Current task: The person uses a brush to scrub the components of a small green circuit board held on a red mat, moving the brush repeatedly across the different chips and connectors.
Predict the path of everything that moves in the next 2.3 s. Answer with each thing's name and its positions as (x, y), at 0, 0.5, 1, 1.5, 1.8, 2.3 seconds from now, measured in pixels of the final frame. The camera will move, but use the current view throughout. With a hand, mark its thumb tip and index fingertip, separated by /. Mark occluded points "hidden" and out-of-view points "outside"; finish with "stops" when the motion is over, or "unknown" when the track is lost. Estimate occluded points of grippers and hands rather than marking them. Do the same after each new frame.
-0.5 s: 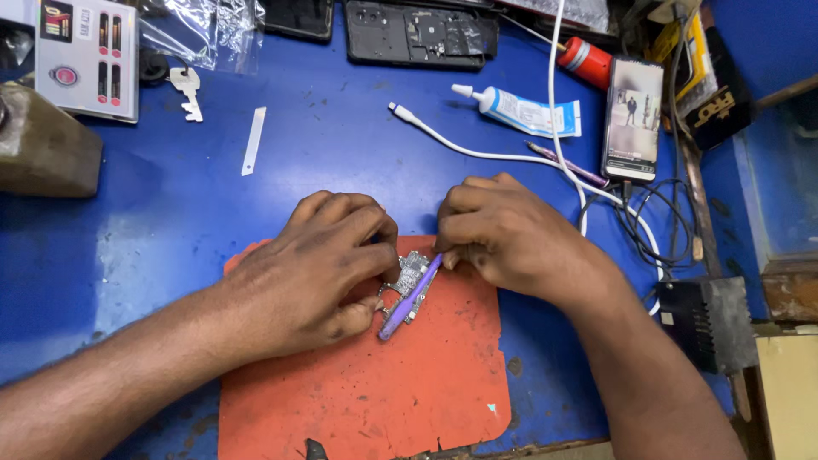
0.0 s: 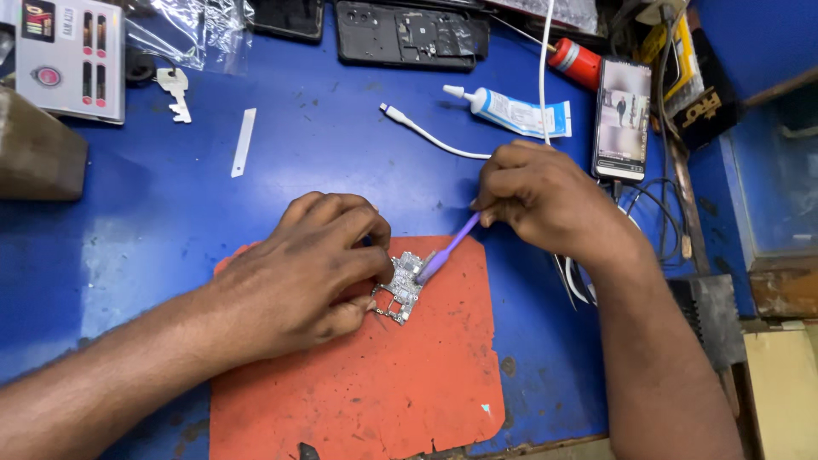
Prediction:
purple brush: (447, 249) (413, 302) (426, 275) (429, 255) (430, 248) (391, 297)
left hand: (356, 316)/(378, 281) (351, 317)/(380, 286) (343, 323)/(371, 286) (338, 316)/(371, 286) (346, 315)/(372, 287) (347, 317)/(373, 287)
right hand: (477, 218)/(476, 210) (475, 255)/(459, 249) (474, 243)/(466, 238) (466, 225)/(466, 218) (470, 215)/(468, 211) (451, 251)/(445, 256)

